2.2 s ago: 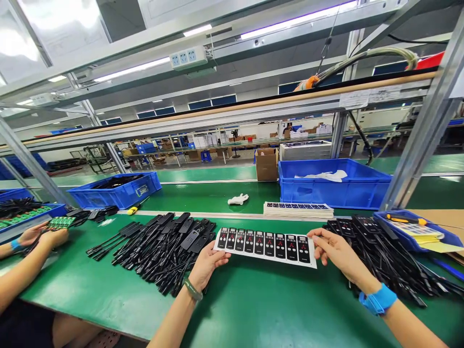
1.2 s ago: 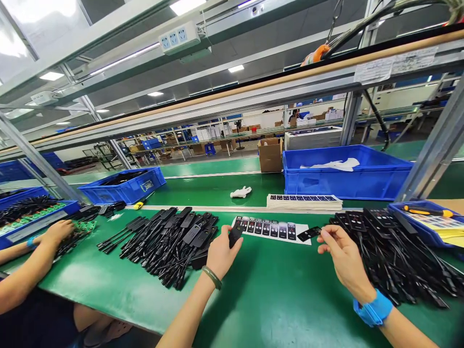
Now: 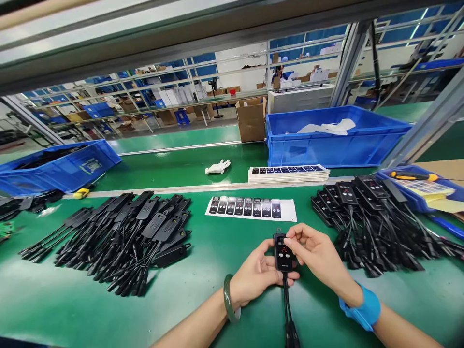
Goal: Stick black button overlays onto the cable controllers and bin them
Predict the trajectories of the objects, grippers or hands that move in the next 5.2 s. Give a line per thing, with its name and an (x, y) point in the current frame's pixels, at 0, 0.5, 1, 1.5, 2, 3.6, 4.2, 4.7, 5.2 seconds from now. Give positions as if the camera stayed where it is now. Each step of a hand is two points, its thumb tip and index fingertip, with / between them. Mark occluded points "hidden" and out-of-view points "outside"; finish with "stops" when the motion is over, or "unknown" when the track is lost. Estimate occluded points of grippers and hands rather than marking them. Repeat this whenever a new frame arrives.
black button overlay: (284, 253) (286, 254) (286, 254) (276, 248) (275, 244) hidden hidden hidden hidden
black button overlay: (276, 209) (276, 209) (276, 209) (276, 209) (276, 209) hidden (268, 231) (278, 230) (273, 236)
black cable controller: (283, 254) (284, 255) (284, 255) (276, 250) (275, 246) hidden hidden hidden hidden
black cable controller: hidden hidden hidden hidden hidden hidden (172, 219) (256, 232) (267, 246)
left hand: (295, 278)/(286, 248) (295, 272)/(286, 248) (295, 271)/(286, 249) (273, 249)/(278, 242) (277, 243)/(275, 238) (169, 252)/(166, 247) (177, 229)/(171, 213) (262, 236)/(260, 237) (276, 266)/(268, 237)
right hand: (285, 238)/(287, 241) (284, 239)/(287, 242) (284, 236)/(288, 232) (271, 273)/(271, 224) (278, 245)/(271, 223) unknown

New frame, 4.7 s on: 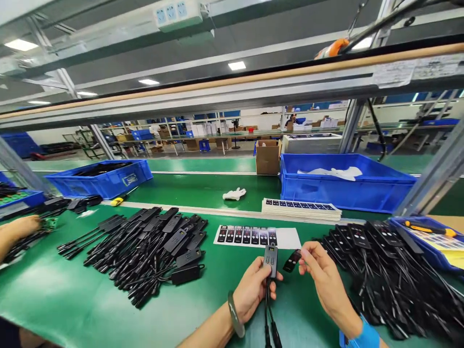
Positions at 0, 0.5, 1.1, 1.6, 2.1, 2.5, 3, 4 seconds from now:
black button overlay: (292, 261) (287, 266) (288, 279) (290, 281) (290, 282) (290, 284) (278, 273) hidden
black cable controller: (270, 261) (281, 276) (287, 281) (288, 281) (289, 282) (289, 284) (278, 275) (321, 245)
left hand: (277, 264)/(273, 268) (289, 298)/(282, 268) (293, 306)/(288, 273) (296, 298)/(288, 274) (297, 298)/(290, 276) (297, 302)/(288, 278) (276, 269)/(280, 267) (258, 261)/(253, 244)
right hand: (303, 250)/(303, 255) (295, 255)/(297, 262) (289, 263)/(291, 269) (288, 264)/(292, 270) (287, 265)/(292, 271) (287, 267)/(293, 259) (275, 290)/(271, 260) (325, 252)/(319, 242)

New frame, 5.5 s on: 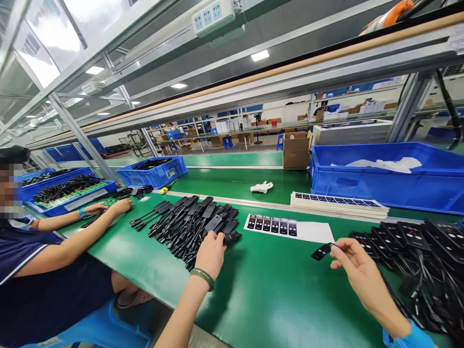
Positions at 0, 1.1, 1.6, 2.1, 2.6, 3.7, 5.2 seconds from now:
black button overlay: (322, 251) (321, 267) (324, 267) (325, 268) (325, 269) (313, 260) (312, 264)
black cable controller: (225, 230) (319, 269) (322, 269) (323, 269) (323, 270) (313, 262) (312, 266)
left hand: (219, 245)/(223, 240) (332, 292)/(323, 263) (333, 284)/(326, 264) (335, 286)/(328, 263) (335, 286)/(328, 264) (310, 254)/(315, 255) (322, 277)/(317, 258)
right hand: (331, 246)/(334, 246) (323, 253)/(325, 257) (322, 252)/(326, 257) (323, 252)/(327, 258) (323, 253)/(327, 260) (307, 281)/(306, 244) (317, 258)/(306, 245)

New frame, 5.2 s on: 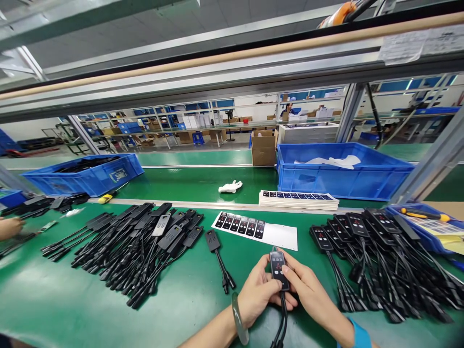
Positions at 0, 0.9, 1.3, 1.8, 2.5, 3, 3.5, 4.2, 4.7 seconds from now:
black button overlay: (278, 270) (278, 269) (295, 239) hidden hidden hidden hidden hidden hidden
black button overlay: (260, 230) (260, 230) (260, 230) (260, 230) (280, 252) (286, 265) (283, 272) stops
black cable controller: (278, 272) (278, 271) (296, 241) hidden hidden hidden hidden hidden hidden
black cable controller: (212, 240) (212, 240) (212, 240) (212, 240) (214, 241) (271, 261) (281, 274) stops
left hand: (288, 285)/(283, 261) (284, 271)/(283, 262) (271, 265)/(277, 251) (242, 256)/(247, 238) (220, 246)/(209, 229) (284, 278)/(280, 261) (289, 301)/(287, 264) (291, 297)/(289, 264) (293, 298)/(289, 264)
right hand: (282, 263)/(273, 248) (282, 270)/(275, 247) (298, 251)/(294, 232) (268, 222)/(265, 221) (292, 246)/(292, 249) (290, 249)/(291, 253) (284, 256)/(286, 262) stops

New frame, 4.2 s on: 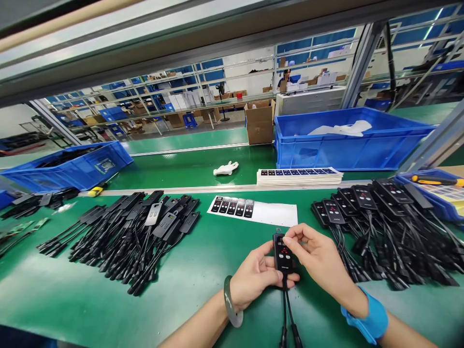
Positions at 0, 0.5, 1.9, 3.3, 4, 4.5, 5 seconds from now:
black button overlay: (284, 253) (285, 254) (274, 246) hidden hidden hidden hidden
black button overlay: (249, 209) (249, 209) (249, 209) (255, 214) (277, 236) (285, 234) (288, 238)
black cable controller: (283, 254) (284, 255) (274, 248) hidden hidden hidden hidden
black cable controller: hidden hidden hidden hidden (185, 214) (179, 211) (239, 223)
left hand: (293, 278)/(289, 243) (294, 279)/(290, 243) (274, 241)/(277, 232) (240, 230)/(243, 223) (193, 225)/(195, 219) (186, 206)/(188, 210) (246, 233)/(246, 222)
right hand: (285, 238)/(286, 243) (284, 238)/(286, 244) (276, 255)/(272, 223) (257, 205)/(256, 208) (288, 235)/(288, 235) (297, 230)/(297, 232) (299, 226)/(296, 231)

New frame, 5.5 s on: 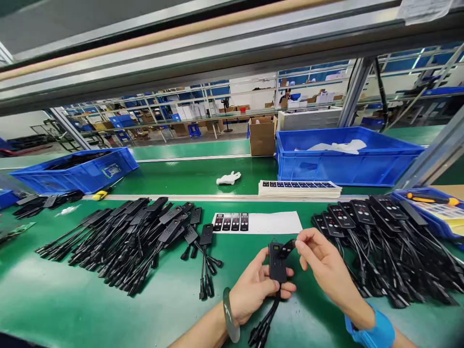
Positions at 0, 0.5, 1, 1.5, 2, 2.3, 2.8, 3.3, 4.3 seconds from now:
black button overlay: (287, 249) (285, 267) (287, 269) (287, 269) (277, 262) (277, 263) (277, 263) (274, 254) hidden
black cable controller: (278, 263) (283, 269) (286, 271) (286, 270) (277, 264) (277, 265) (277, 265) (275, 256) hidden
left hand: (288, 287)/(281, 253) (296, 292)/(288, 256) (296, 290)/(289, 256) (296, 290)/(290, 259) (271, 256)/(283, 252) (281, 260)/(281, 250) (287, 271)/(281, 250) (278, 277)/(279, 243) (233, 248)/(233, 230)
right hand: (297, 241)/(298, 245) (286, 253)/(287, 256) (286, 254)/(287, 255) (285, 252)/(288, 253) (274, 289)/(272, 241) (281, 258)/(272, 237) (280, 255)/(271, 239) (277, 267)/(275, 236) (247, 217)/(245, 218)

